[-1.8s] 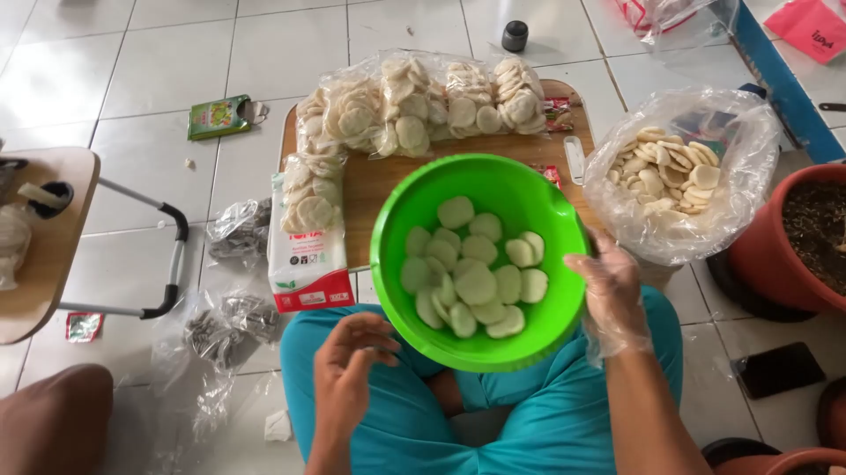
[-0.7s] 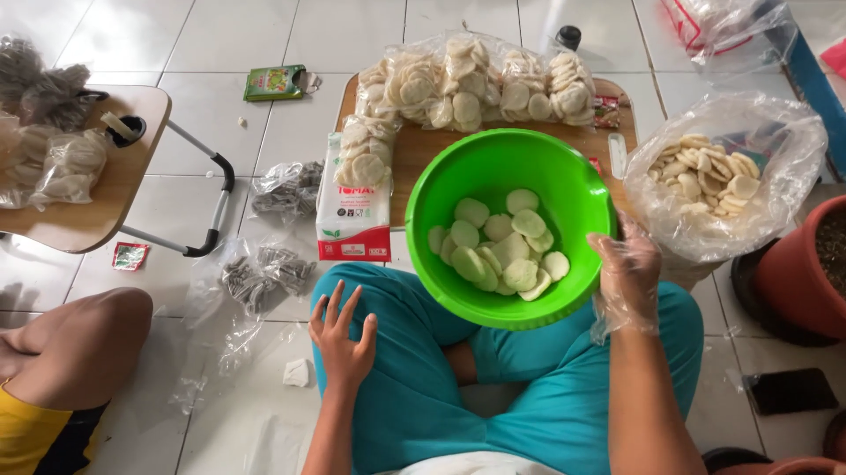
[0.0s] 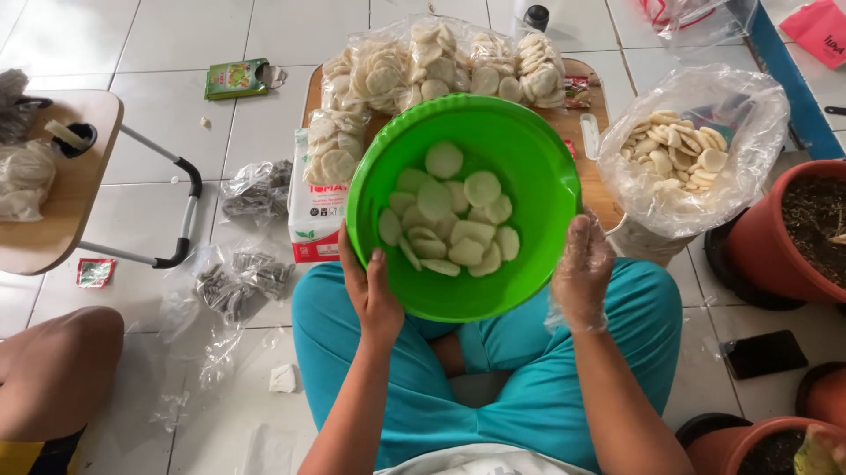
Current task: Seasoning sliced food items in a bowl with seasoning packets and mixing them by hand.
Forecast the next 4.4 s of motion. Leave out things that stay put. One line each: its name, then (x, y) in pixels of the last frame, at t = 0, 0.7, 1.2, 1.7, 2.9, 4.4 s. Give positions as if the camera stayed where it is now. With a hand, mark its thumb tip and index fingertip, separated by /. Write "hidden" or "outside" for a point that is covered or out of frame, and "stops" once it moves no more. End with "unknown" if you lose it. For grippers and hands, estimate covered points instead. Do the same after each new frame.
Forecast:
green plastic bowl: (464, 208) (464, 231) (459, 235) (471, 216) (477, 197) (459, 185)
batch of white round food slices: (448, 215) (464, 246) (457, 248) (487, 239) (472, 208) (451, 209)
left hand: (371, 253)/(342, 221) (364, 268)/(347, 242) (374, 257)/(357, 230) (389, 243)/(362, 218) (401, 232)/(368, 196) (384, 221)/(356, 196)
right hand: (581, 232)/(570, 220) (574, 242)/(561, 230) (565, 228)/(553, 219) (564, 206)/(557, 229) (577, 205)/(573, 189) (546, 196)/(553, 173)

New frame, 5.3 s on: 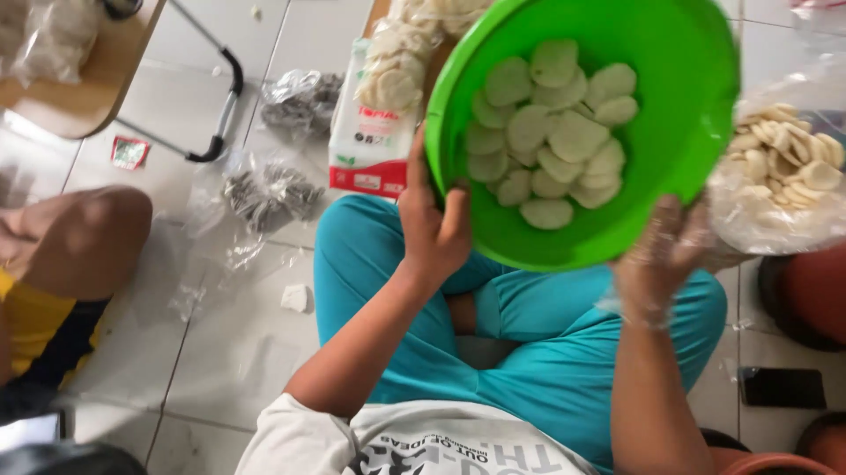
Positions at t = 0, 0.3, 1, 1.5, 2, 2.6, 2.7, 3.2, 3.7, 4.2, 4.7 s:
green plastic bowl: (582, 121) (580, 117) (581, 120) (552, 121) (522, 117) (522, 118) (521, 117) (516, 120) (526, 121) (513, 117) (518, 121)
batch of white round food slices: (549, 132) (563, 129) (556, 157) (518, 145) (504, 145) (499, 153) (498, 154) (511, 148) (516, 145) stops
left hand: (456, 189)/(421, 126) (459, 166)/(429, 110) (489, 167)/(461, 108) (480, 140)/(459, 92) (451, 139)/(430, 101) (455, 140)/(432, 103) (455, 139)/(430, 101) (449, 136)/(427, 99) (457, 139)/(435, 103) (450, 135)/(426, 100) (451, 139)/(427, 101)
right hand: (671, 198)/(686, 164) (673, 193)/(691, 172) (683, 169)/(694, 146) (513, 157)/(552, 114) (483, 188)/(521, 125) (483, 157)/(491, 90) (465, 143)/(505, 75) (518, 206)/(521, 137) (483, 101)/(508, 71) (547, 126)/(536, 96) (546, 153)/(530, 95)

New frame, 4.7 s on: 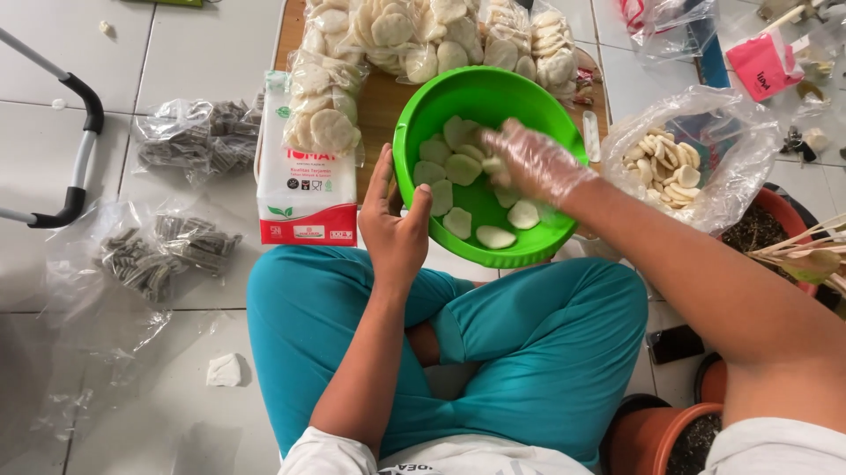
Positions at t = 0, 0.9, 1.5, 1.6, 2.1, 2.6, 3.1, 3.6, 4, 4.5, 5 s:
green plastic bowl: (490, 166) (482, 162) (483, 163) (480, 164) (486, 165) (483, 164) (478, 163) stops
batch of white round food slices: (471, 178) (480, 186) (486, 194) (475, 186) (493, 170) (464, 161) (452, 174) (455, 177) (455, 175) (451, 188) (446, 163)
left hand: (423, 189)/(389, 149) (422, 187)/(387, 149) (421, 186)/(385, 149) (419, 187)/(382, 150) (421, 187)/(386, 152) (416, 183)/(382, 146) (413, 184)/(378, 147) (413, 184)/(377, 147) (415, 184)/(380, 147) (406, 182)/(372, 146) (403, 180)/(371, 147)
right hand: (497, 184)/(477, 131) (464, 137)/(477, 133) (469, 159)/(482, 135) (459, 222)/(460, 148) (477, 182)/(473, 133) (489, 196)/(479, 167) (460, 187)/(437, 142) (471, 226)/(451, 144) (485, 147)/(480, 119) (451, 169)/(436, 138) (485, 211)/(464, 164)

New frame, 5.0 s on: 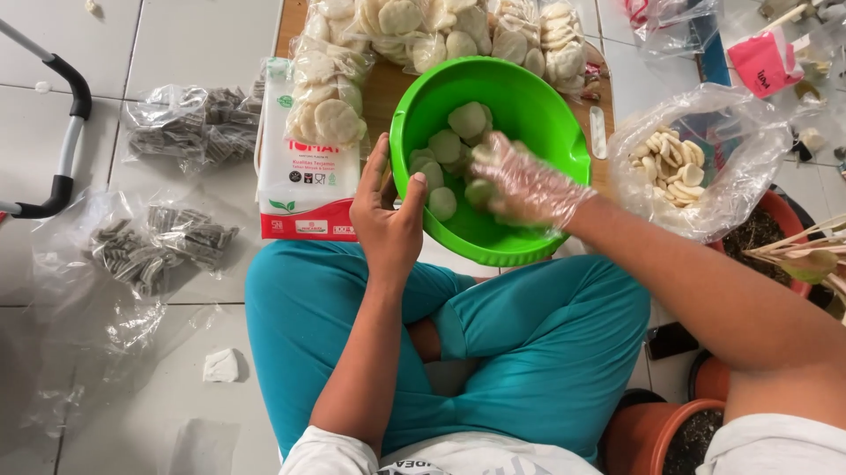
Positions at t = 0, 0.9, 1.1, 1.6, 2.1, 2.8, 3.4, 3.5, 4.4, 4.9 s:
green plastic bowl: (490, 161) (487, 160) (491, 165) (495, 168) (494, 166) (505, 175) (498, 170) (500, 170) (529, 192) (519, 182)
batch of white round food slices: (455, 158) (480, 188) (464, 194) (465, 180) (466, 179) (480, 180) (482, 180) (481, 185) (519, 212) (502, 205)
left hand: (417, 176)/(384, 140) (419, 176)/(385, 137) (418, 176)/(386, 138) (423, 182)/(392, 142) (423, 181)/(392, 141) (431, 184)/(402, 145) (430, 182)/(390, 137) (449, 191)/(390, 137) (470, 247)/(424, 180) (461, 216)/(433, 166)
right hand: (493, 208)/(473, 159) (493, 178)/(482, 143) (479, 236)/(472, 169) (454, 166)/(456, 107) (492, 172)/(469, 145) (484, 160)/(489, 126) (484, 171)/(479, 141) (483, 170)/(472, 140) (615, 223)/(619, 208) (590, 225)/(612, 200)

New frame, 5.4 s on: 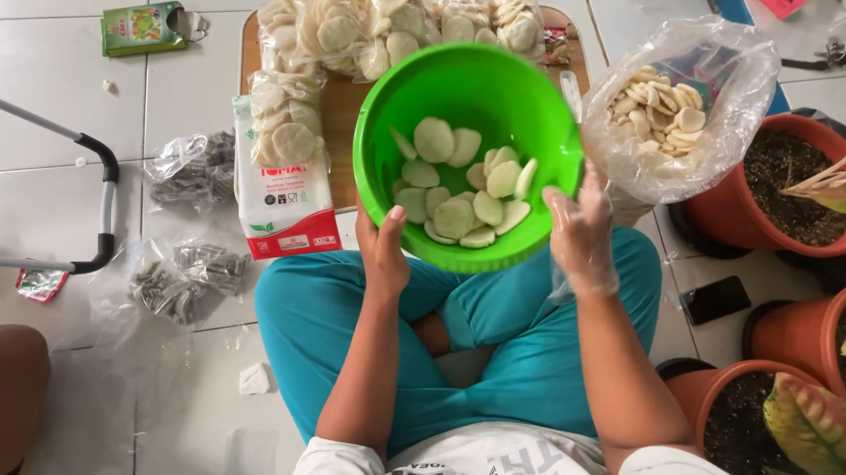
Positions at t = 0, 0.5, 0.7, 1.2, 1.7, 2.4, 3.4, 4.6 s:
green plastic bowl: (468, 157) (471, 101) (460, 112) (460, 111) (458, 119) (452, 113) stops
batch of white round food slices: (461, 186) (471, 137) (453, 146) (453, 143) (454, 150) (445, 155) stops
red and silver seasoning packet: hidden hidden hidden hidden hidden (566, 78) (557, 85) (593, 135)
left hand: (398, 209)/(382, 167) (408, 203)/(422, 212) (498, 265)/(492, 291) (505, 244)/(480, 280) (502, 244)/(478, 282) (505, 241)/(480, 280) (503, 243)/(482, 277) (550, 292)/(551, 298)
right hand: (542, 194)/(566, 158) (546, 95)/(555, 60) (550, 95)/(553, 84) (554, 84)/(558, 76) (552, 94)/(563, 79) (571, 86)/(576, 75) (535, 104)/(548, 86) (621, 104)/(607, 121)

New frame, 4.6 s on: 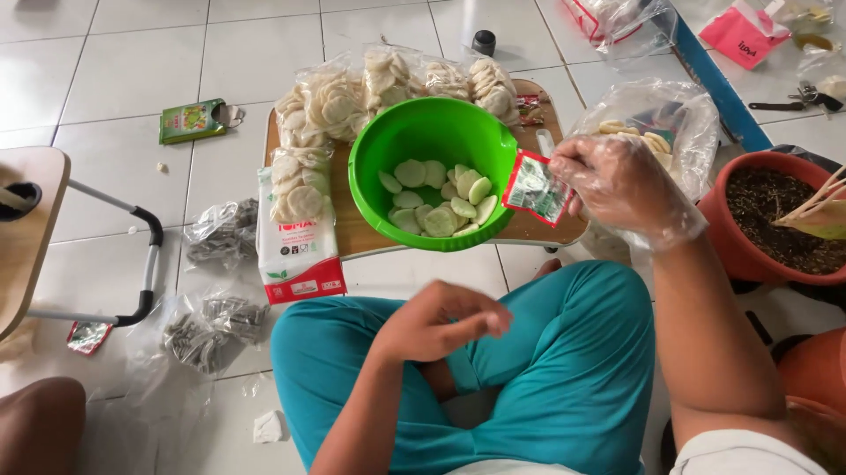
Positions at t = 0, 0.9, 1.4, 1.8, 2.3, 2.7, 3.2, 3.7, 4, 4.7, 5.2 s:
red and silver seasoning packet: (538, 187) (447, 174) (436, 178) (425, 183) (396, 171) (419, 158) (452, 156) (401, 142) (458, 148) (441, 170) (471, 147)
left hand: (505, 320)/(510, 327) (462, 197)/(449, 193) (433, 202)/(428, 199) (417, 201)/(412, 208) (399, 189)/(388, 200) (421, 179)/(412, 189) (450, 171)/(441, 175) (393, 161)/(392, 168) (447, 161)/(436, 174) (427, 165)/(450, 159) (461, 167)/(462, 164)
right hand: (556, 162)/(549, 175) (448, 188)/(468, 181) (443, 184)/(466, 185) (433, 197)/(449, 194) (417, 185)/(425, 185) (436, 166)/(445, 171) (450, 169)/(471, 182) (414, 144)/(437, 157) (455, 170)/(487, 175) (454, 171)/(446, 174) (459, 179)/(454, 161)

